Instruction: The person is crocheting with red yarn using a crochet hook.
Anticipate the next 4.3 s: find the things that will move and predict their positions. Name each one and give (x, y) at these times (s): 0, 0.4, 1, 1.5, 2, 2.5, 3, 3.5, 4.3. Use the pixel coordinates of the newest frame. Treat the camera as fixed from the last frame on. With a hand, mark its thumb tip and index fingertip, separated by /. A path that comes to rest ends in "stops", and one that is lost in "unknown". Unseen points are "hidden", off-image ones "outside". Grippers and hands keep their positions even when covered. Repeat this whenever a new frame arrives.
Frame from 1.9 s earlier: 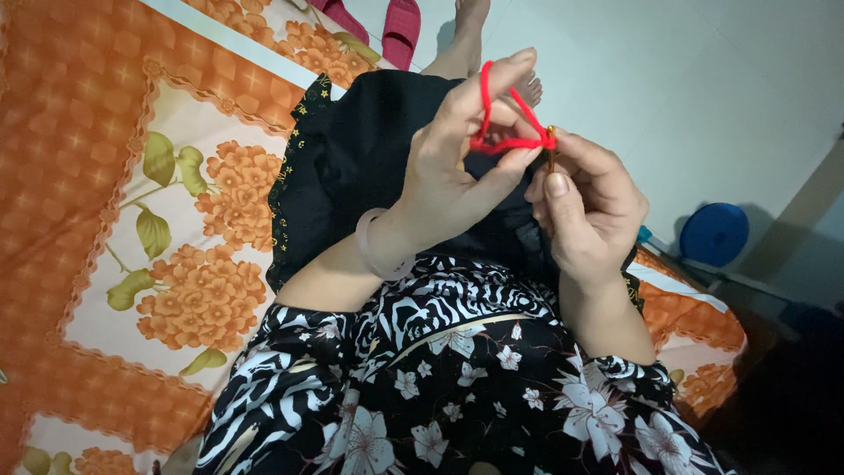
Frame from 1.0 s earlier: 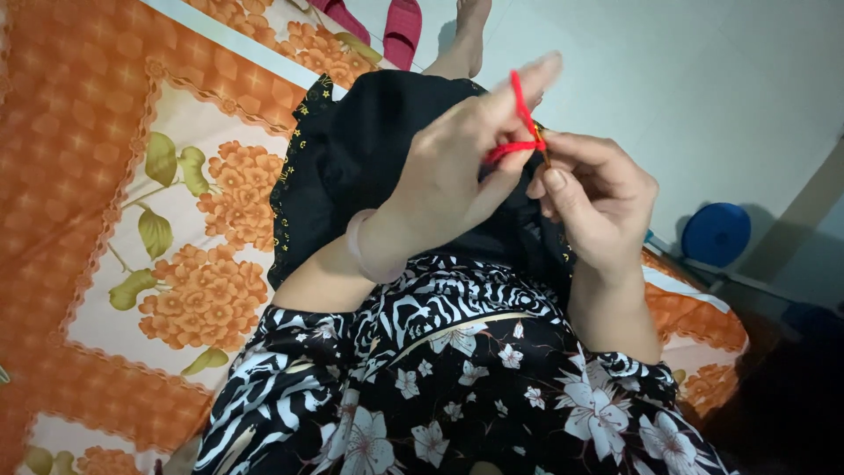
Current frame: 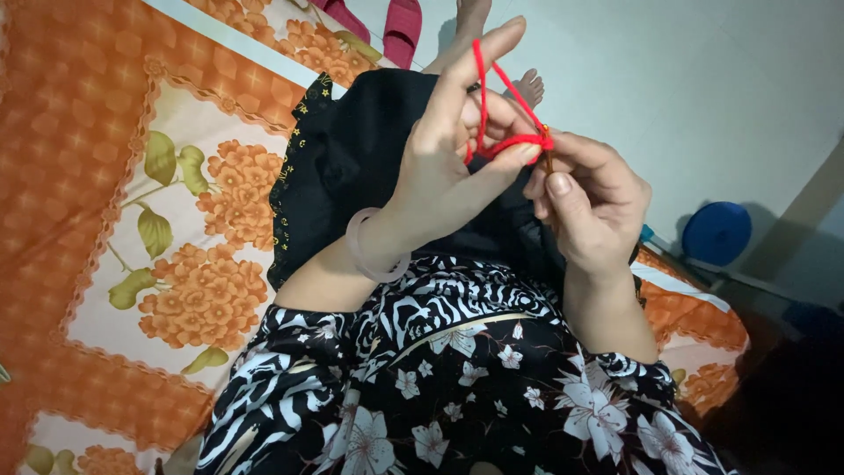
gold crochet hook: (549, 156) (548, 159) (551, 155) (554, 152) (549, 136) (540, 147) (543, 164) (557, 141) (553, 140)
left hand: (535, 144)/(512, 35) (541, 149)/(517, 32) (533, 141)/(508, 29) (530, 146)/(501, 34) (527, 145)/(496, 32) (521, 142)/(525, 30) (524, 155)/(554, 59) (540, 138)/(517, 58) (549, 153)/(527, 26)
right hand: (554, 175)/(551, 137) (555, 176)/(553, 137) (556, 174)/(556, 137) (561, 165)/(561, 136) (576, 162)/(556, 142) (581, 168)/(551, 151) (585, 173)/(556, 164) (566, 163)/(555, 130) (566, 157)/(558, 130)

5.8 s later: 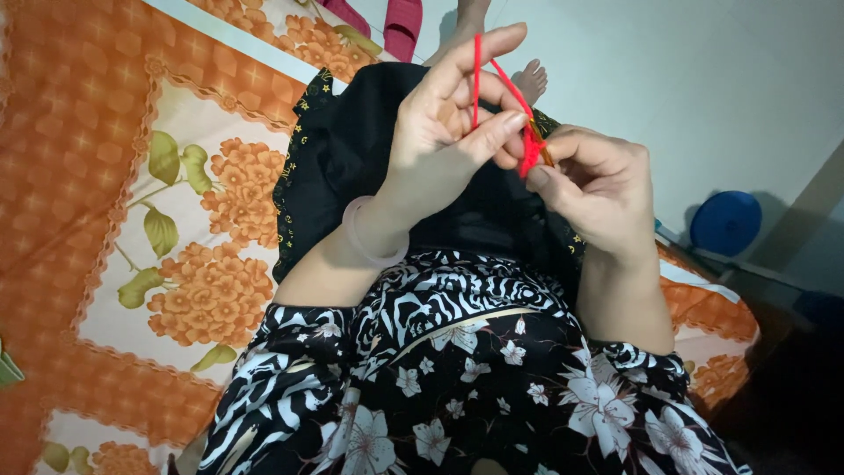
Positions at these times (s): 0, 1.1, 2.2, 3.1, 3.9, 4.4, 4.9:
red yarn with crochet chain: (530, 150) (526, 128) (537, 152) (537, 155) (526, 195) (537, 214) (536, 210)
gold crochet hook: (543, 150) (547, 127) (549, 144) (548, 142) (537, 191) (541, 204) (546, 201)
left hand: (524, 114)/(520, 33) (519, 140)/(515, 31) (528, 134)/(528, 47) (524, 136)/(537, 69) (534, 208)/(536, 123) (531, 203)/(532, 112) (535, 205)/(528, 113)
right hand: (528, 166)/(532, 173) (558, 151)/(552, 115) (556, 162)/(549, 134) (557, 161)/(549, 134) (544, 204)/(538, 182) (550, 217)/(544, 193) (554, 213)/(549, 193)

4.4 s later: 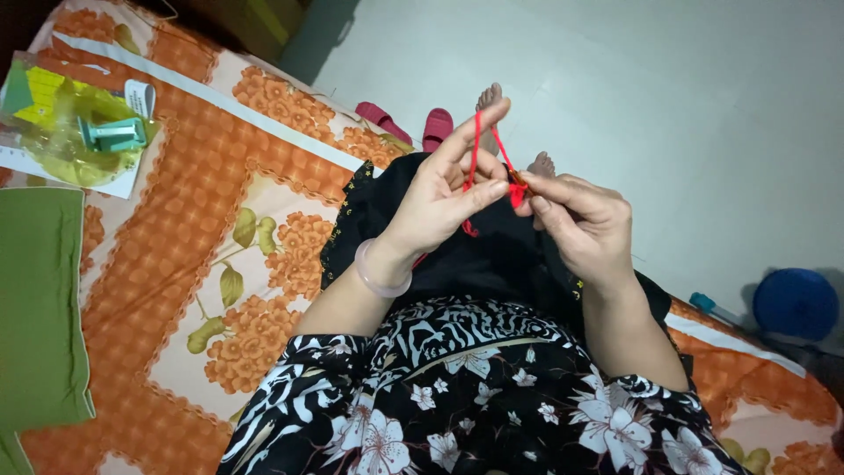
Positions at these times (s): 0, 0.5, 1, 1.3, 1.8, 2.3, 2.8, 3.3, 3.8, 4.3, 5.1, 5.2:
red yarn with crochet chain: (516, 193) (508, 181) (511, 161) (514, 162) (508, 158) (499, 156) (507, 164) (504, 159) (501, 156) stops
gold crochet hook: (521, 185) (521, 177) (530, 162) (529, 163) (530, 167) (528, 163) (527, 168) (524, 162) (524, 165) (516, 164) stops
left hand: (509, 183)/(502, 103) (507, 178)/(490, 95) (523, 169)/(493, 73) (520, 165)/(485, 69) (504, 163)/(470, 68) (499, 157)/(458, 66) (507, 168)/(476, 77) (511, 166)/(469, 67) (503, 160)/(467, 69) (505, 159)/(459, 65) stops
right hand: (531, 197)/(521, 174) (530, 190)/(521, 169) (541, 180)/(533, 154) (537, 180)/(533, 150) (537, 182)/(530, 149) (543, 181)/(533, 156) (542, 188)/(531, 152) (535, 181)/(527, 155) (539, 183)/(530, 160) (558, 194)/(528, 168) (550, 183)/(531, 162) (555, 188)/(530, 166)

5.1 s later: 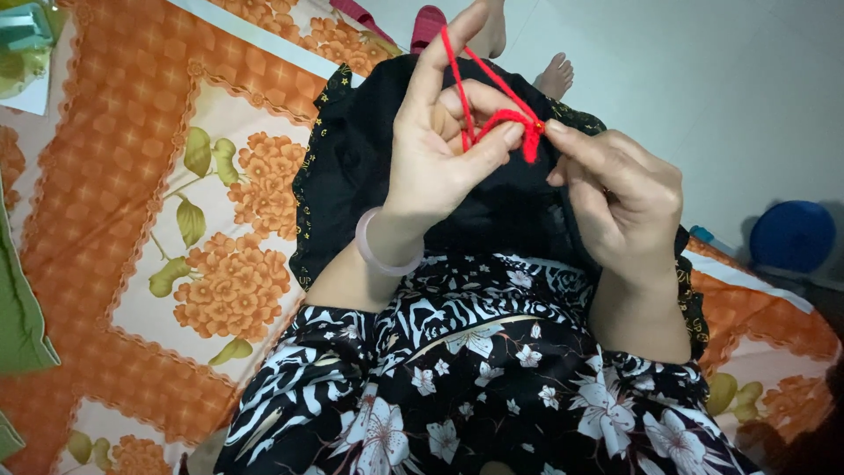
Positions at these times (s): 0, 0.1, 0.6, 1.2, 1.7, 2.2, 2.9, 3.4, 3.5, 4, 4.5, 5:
gold crochet hook: (542, 128) (537, 132) (535, 129) (541, 147) (536, 136) (531, 125) (527, 132) (537, 148) (541, 146) (531, 134) (524, 134) (524, 123)
left hand: (524, 127)/(473, 15) (519, 123)/(473, 16) (522, 127)/(493, 36) (512, 122)/(485, 40) (517, 121)/(490, 47) (518, 128)/(493, 63) (505, 126)/(462, 58) (510, 131)/(481, 61) (515, 132)/(490, 64) (508, 128)/(476, 50) (511, 123)/(480, 46) (513, 119)/(489, 77)
right hand: (574, 156)/(554, 129) (580, 161)/(553, 133) (578, 163)/(548, 139) (555, 160)/(540, 136) (580, 159)/(536, 138) (574, 160)/(543, 135) (552, 158)/(538, 128) (545, 163)/(533, 122) (549, 161)/(539, 123) (552, 159)/(542, 136) (576, 159)/(541, 143) (585, 148)/(530, 127)

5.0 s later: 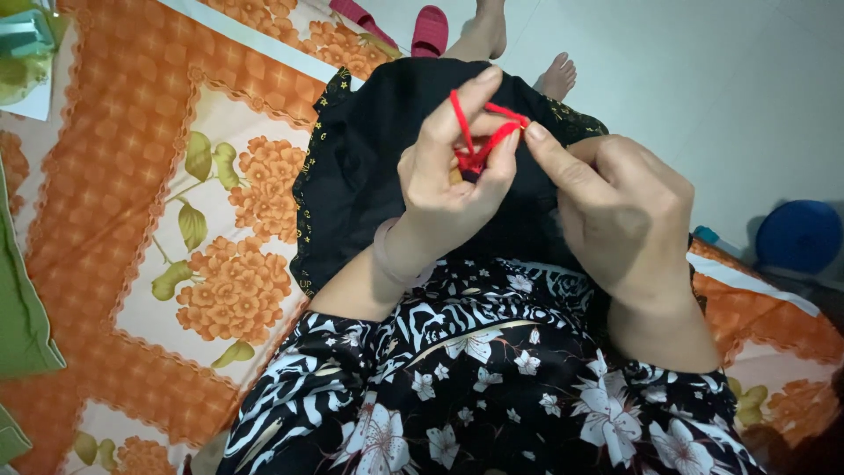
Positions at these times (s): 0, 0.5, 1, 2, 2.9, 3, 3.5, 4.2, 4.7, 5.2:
red yarn with crochet chain: (505, 129) (497, 120) (486, 114) (509, 124) (513, 121) (509, 127) (502, 123) (494, 116) stops
gold crochet hook: (524, 127) (519, 121) (515, 129) (525, 141) (539, 136) (538, 136) (532, 134) (521, 122) stops
left hand: (512, 124)/(487, 82) (504, 127)/(460, 74) (491, 122)/(447, 49) (496, 125)/(449, 63) (504, 122)/(474, 34) (517, 140)/(473, 31) (513, 123)/(460, 31) (508, 122)/(459, 30) (509, 125)/(489, 58) (504, 120)/(494, 65)
right hand: (586, 152)/(529, 132) (557, 159)/(528, 123) (535, 152)/(523, 130) (526, 158)/(532, 114) (541, 152)/(544, 109) (541, 154)/(542, 109) (535, 151)/(536, 111) (536, 144)/(530, 115) (555, 150)/(531, 118) (540, 141)/(536, 115)

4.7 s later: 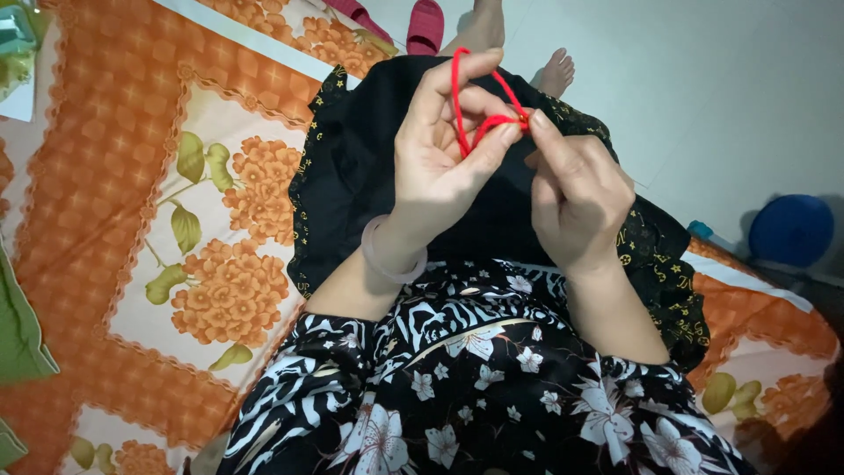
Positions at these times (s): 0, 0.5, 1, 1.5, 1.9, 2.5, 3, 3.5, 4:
red yarn with crochet chain: (502, 120) (502, 115) (505, 119) (532, 128) (532, 128) (510, 126) (514, 144) (521, 132) (516, 136)
gold crochet hook: (526, 121) (531, 124) (539, 138) (543, 135) (540, 139) (541, 139) (540, 147) (533, 131) (529, 135)
left hand: (515, 129)/(494, 59) (510, 124)/(500, 67) (511, 128)/(502, 86) (520, 130)/(538, 103) (518, 130)/(519, 82) (520, 128)/(524, 86) (545, 137)/(546, 113) (510, 126)/(528, 94) (501, 133)/(514, 90)
right hand: (560, 152)/(537, 121) (545, 144)/(542, 118) (541, 158)/(550, 119) (545, 152)/(550, 120) (543, 154)/(547, 119) (542, 156)/(550, 116) (543, 155)/(541, 114) (548, 152)/(543, 130) (552, 156)/(542, 136)

